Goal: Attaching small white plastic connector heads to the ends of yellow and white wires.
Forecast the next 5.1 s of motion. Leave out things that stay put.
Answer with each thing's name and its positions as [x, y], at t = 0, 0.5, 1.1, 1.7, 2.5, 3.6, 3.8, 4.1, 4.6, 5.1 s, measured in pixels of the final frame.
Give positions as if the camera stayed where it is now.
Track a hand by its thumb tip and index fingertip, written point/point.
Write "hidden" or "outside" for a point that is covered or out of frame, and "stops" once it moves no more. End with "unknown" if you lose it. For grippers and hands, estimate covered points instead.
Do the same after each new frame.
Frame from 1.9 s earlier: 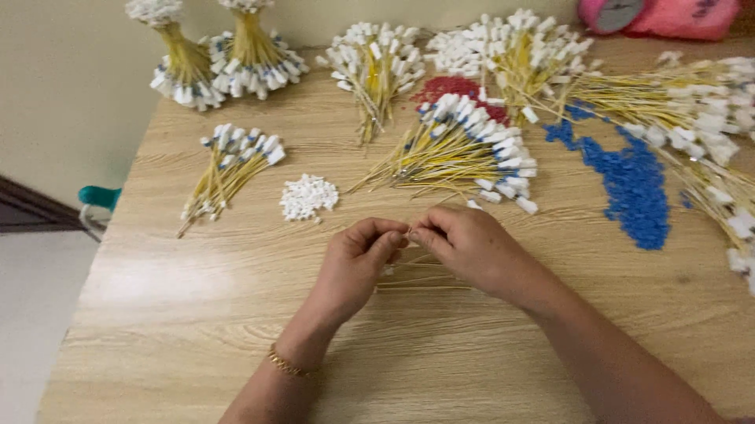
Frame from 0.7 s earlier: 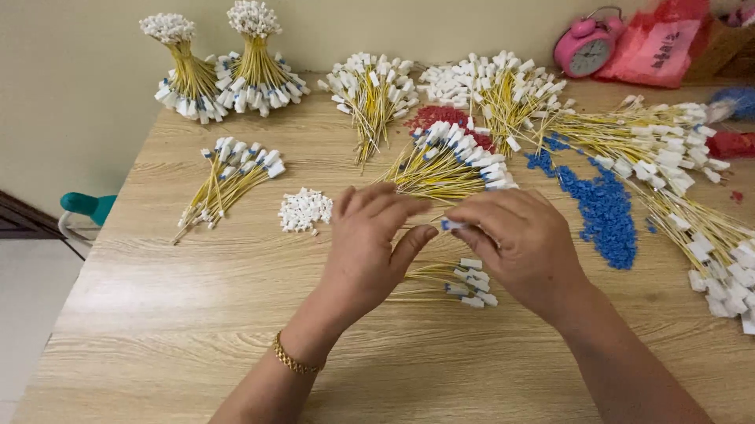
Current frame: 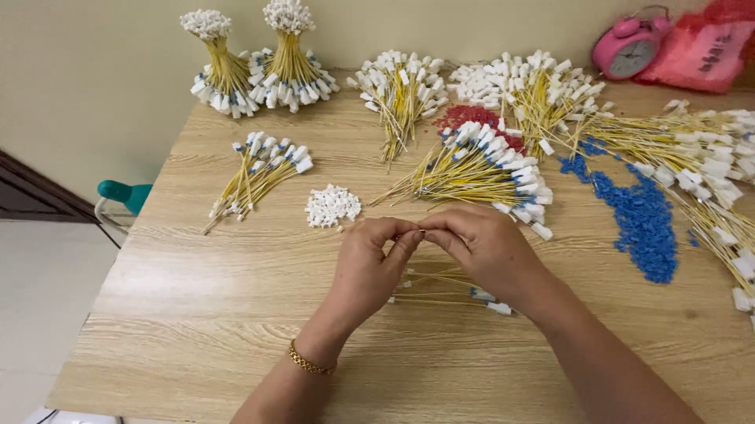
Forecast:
yellow wire with white and blue plug: [434, 231] [438, 232] [444, 229] [440, 234] [457, 236] [450, 235] [449, 238] [453, 242] [451, 243] [452, 260]
left hand: [420, 234]/[420, 233] [412, 236]/[416, 231] [411, 235]/[416, 231] [415, 235]/[417, 235] [340, 230]/[332, 227] [411, 237]/[421, 230] [413, 238]/[420, 231] [414, 240]/[421, 232] [418, 241]/[423, 236] [406, 255]/[407, 250]
right hand: [426, 237]/[423, 225] [436, 235]/[434, 230] [439, 233]/[438, 235] [436, 237]/[439, 238] [443, 238]/[449, 240] [441, 239]/[442, 245] [442, 239]/[443, 246] [441, 244]/[447, 245] [435, 243]/[437, 246] [513, 208]/[514, 204]

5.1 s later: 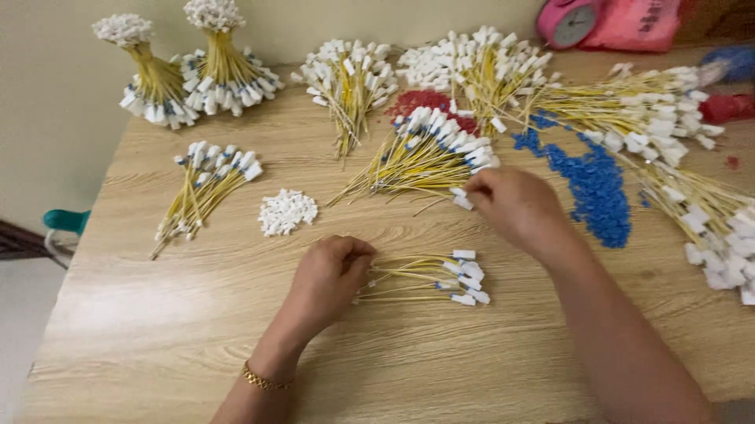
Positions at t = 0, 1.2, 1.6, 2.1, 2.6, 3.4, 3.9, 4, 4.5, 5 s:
yellow wire with white and blue plug: [440, 199] [408, 227] [393, 234] [392, 229] [393, 234] [412, 229] [412, 231] [414, 231] [406, 238] [411, 239]
small white connector head: hidden hidden hidden hidden hidden hidden hidden [284, 232] [380, 231] [386, 236]
left hand: [368, 258]/[369, 252] [372, 241]/[380, 240] [379, 237]/[385, 235] [365, 235]/[373, 228] [367, 235]/[374, 235] [284, 237]/[277, 230] [298, 233]/[289, 230] [298, 229]/[290, 228] [368, 230]/[375, 217] [370, 232]/[383, 228]
right hand: [470, 197]/[471, 194] [450, 225]/[456, 218] [391, 238]/[392, 225] [394, 230]/[399, 231] [395, 232]/[400, 235] [406, 231]/[410, 231] [404, 233]/[408, 234] [404, 231]/[409, 234] [400, 239]/[404, 243] [402, 241]/[409, 239]

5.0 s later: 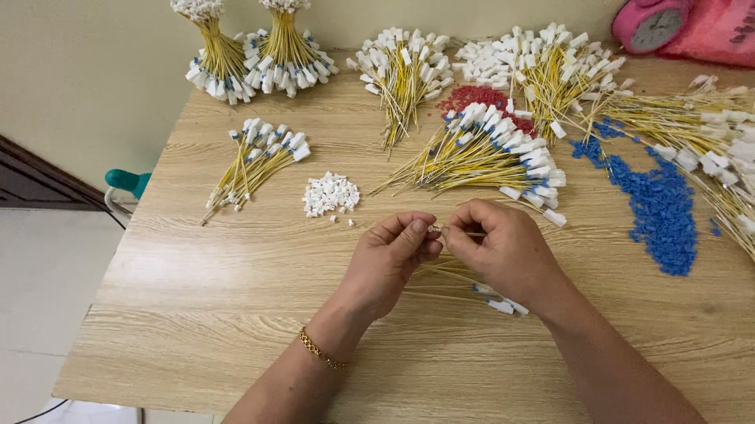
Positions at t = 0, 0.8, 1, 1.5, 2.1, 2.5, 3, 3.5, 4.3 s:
yellow wire with white and blue plug: [462, 233] [450, 232] [467, 256] [467, 256] [467, 256] hidden hidden hidden hidden
yellow wire with white and blue plug: hidden hidden [516, 199] [493, 203] [464, 228] [443, 228] [440, 219] [440, 221] [450, 226]
left hand: [417, 222]/[430, 220] [428, 233]/[434, 229] [406, 241]/[405, 236] [467, 225]/[456, 186] [402, 234]/[409, 237] [425, 231]/[426, 229] [409, 220]/[422, 218] [412, 221]/[420, 218] [411, 224]/[411, 223]
right hand: [449, 235]/[456, 234] [460, 228]/[466, 224] [549, 209]/[559, 201] [524, 227]/[542, 214] [526, 233]/[537, 217] [438, 231]/[435, 224] [441, 224]/[442, 217] [439, 224]/[438, 223] [444, 228]/[445, 229]

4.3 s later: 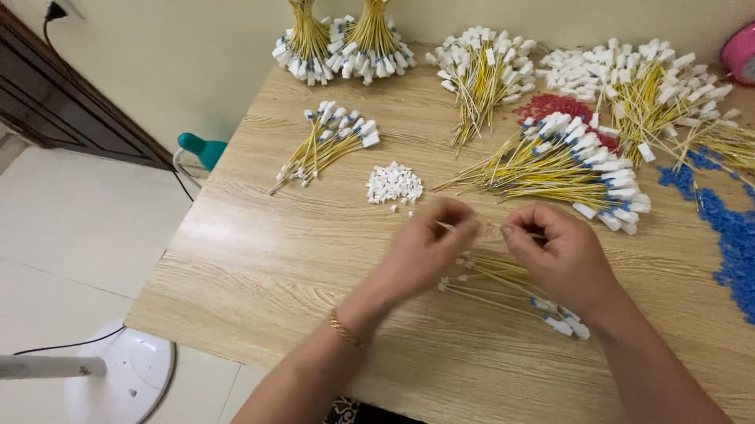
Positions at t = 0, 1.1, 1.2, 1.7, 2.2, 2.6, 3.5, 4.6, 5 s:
yellow wire with white and blue plug: [521, 232] [526, 233] [525, 235] [530, 234] [531, 237] [533, 257] [533, 257] hidden hidden
yellow wire with white and blue plug: hidden hidden hidden hidden hidden [553, 192] [558, 192] [505, 224] [508, 219]
left hand: [474, 223]/[473, 222] [473, 225]/[481, 217] [472, 225]/[481, 217] [473, 226]/[484, 219] [478, 230]/[486, 224] [457, 248]/[459, 239] [538, 228]/[539, 189] [482, 224]/[485, 229] [473, 221]/[482, 217]
right hand: [508, 233]/[508, 234] [509, 232]/[507, 237] [509, 233]/[507, 238] [508, 232]/[510, 239] [502, 235]/[505, 239] [587, 204]/[590, 202] [591, 227]/[613, 211] [501, 229]/[501, 218] [506, 225]/[507, 223]

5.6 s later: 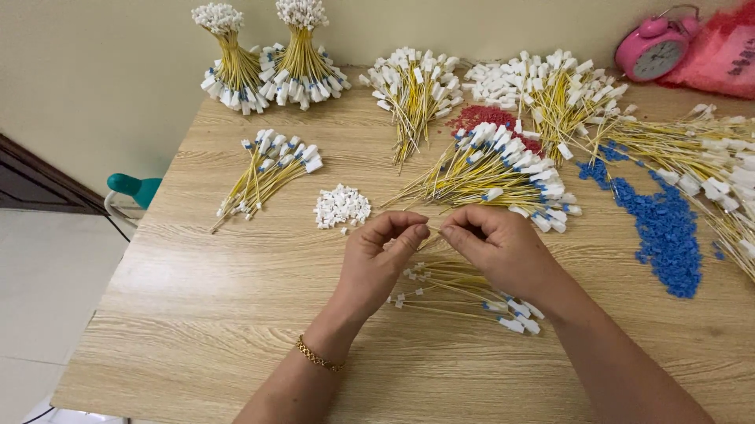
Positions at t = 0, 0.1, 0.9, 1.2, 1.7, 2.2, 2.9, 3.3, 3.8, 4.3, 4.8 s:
yellow wire with white and blue plug: [451, 230] [450, 230] [448, 232] [454, 230] [458, 226] [460, 230] [461, 231] [460, 237] [467, 258] stops
yellow wire with white and blue plug: hidden hidden [449, 229] [449, 229] [449, 229] [449, 229] [449, 229] [449, 229] [449, 229] [461, 214] [470, 215]
left hand: [420, 229]/[425, 223] [420, 232]/[424, 226] [352, 231]/[344, 230] [353, 231]/[347, 228] [416, 227]/[424, 214] [415, 231]/[422, 222] [419, 236]/[426, 224] [423, 238]/[430, 231] [409, 270]/[417, 260] [433, 250]/[437, 239] [469, 233]/[463, 218]
right hand: [447, 234]/[445, 233] [446, 234]/[444, 233] [436, 231]/[437, 234] [441, 230]/[443, 238] [443, 228]/[445, 234] [444, 230]/[450, 239] [443, 232]/[450, 234] [438, 236]/[442, 240] [573, 210]/[571, 198] [498, 203]/[491, 188] [485, 222]/[482, 207]

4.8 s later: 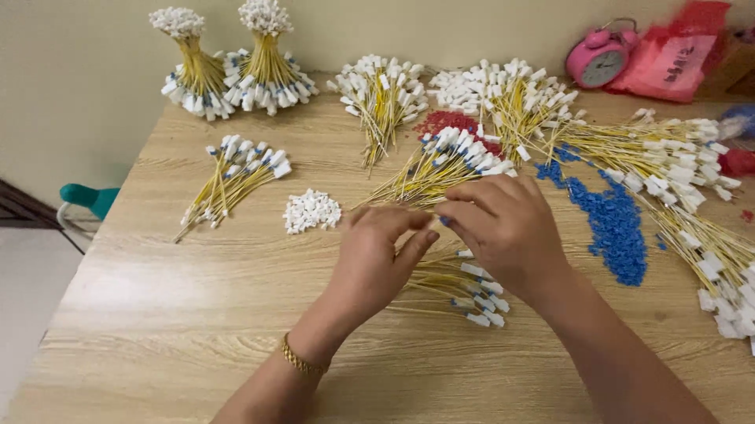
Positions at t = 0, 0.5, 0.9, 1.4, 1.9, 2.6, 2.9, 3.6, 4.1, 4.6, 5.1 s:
yellow wire with white and blue plug: [434, 217] [428, 228] [413, 234] [415, 230] [416, 230] [418, 233] [421, 235] [424, 239] [423, 241] [425, 235] [428, 241]
left hand: [433, 234]/[427, 220] [387, 239]/[386, 238] [399, 243]/[398, 236] [391, 237]/[394, 233] [389, 236]/[393, 236] [392, 236]/[394, 235] [353, 229]/[351, 220] [323, 231]/[317, 230] [364, 234]/[369, 228] [387, 246]/[397, 234] [375, 239]/[389, 231]
right hand: [447, 223]/[444, 208] [454, 233]/[454, 206] [408, 239]/[409, 231] [406, 234]/[407, 235] [408, 232]/[407, 233] [410, 234]/[413, 233] [409, 236]/[414, 237] [408, 240]/[412, 245] stops

